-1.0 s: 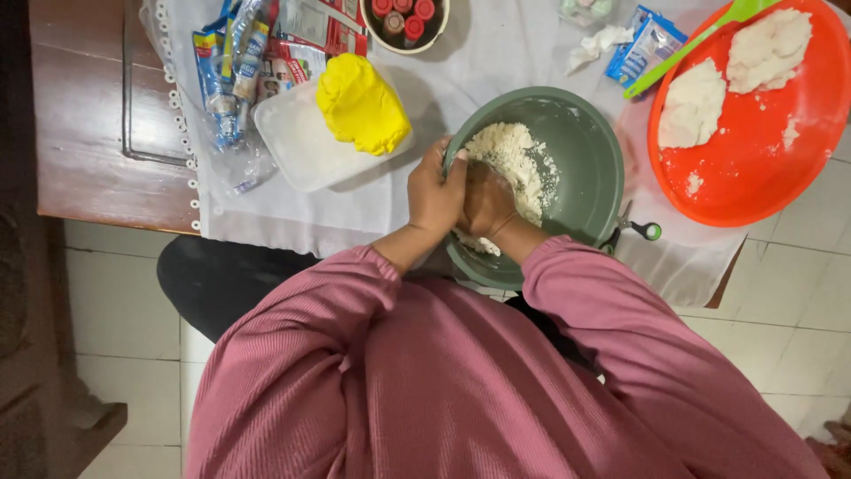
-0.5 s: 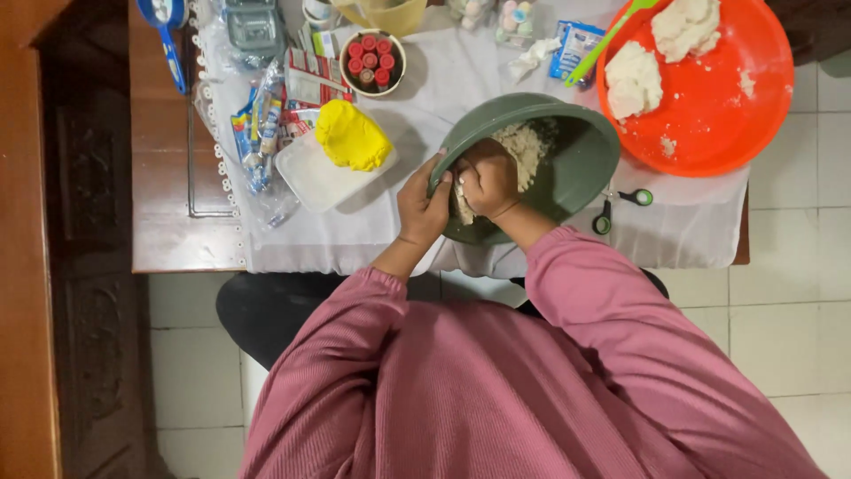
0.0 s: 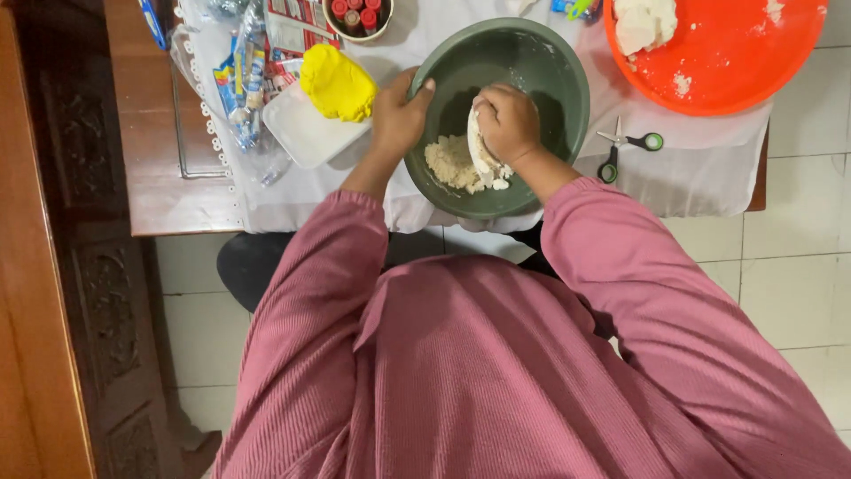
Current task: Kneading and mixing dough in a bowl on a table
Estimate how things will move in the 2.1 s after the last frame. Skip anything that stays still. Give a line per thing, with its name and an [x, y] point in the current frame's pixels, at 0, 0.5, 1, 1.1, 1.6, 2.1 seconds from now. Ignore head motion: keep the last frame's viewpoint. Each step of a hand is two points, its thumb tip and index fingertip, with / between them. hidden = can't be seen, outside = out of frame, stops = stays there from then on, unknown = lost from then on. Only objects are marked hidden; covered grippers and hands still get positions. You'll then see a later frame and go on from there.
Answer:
green plastic mixing bowl: [497, 117] [504, 107] [494, 104] [493, 100] [488, 97] [488, 111]
crumbly cream-colored dough: [475, 154] [480, 151] [465, 145] [469, 137] [464, 144] [459, 163]
left hand: [430, 83]/[429, 70] [441, 101]/[411, 67] [420, 104]/[412, 92] [419, 103]/[411, 92] [414, 99]/[406, 85] [413, 105]/[410, 93]
right hand: [483, 104]/[478, 110] [482, 124]/[496, 113] [430, 130]/[422, 121] [426, 131]/[425, 116] [423, 109]/[430, 112] [452, 160]/[454, 157]

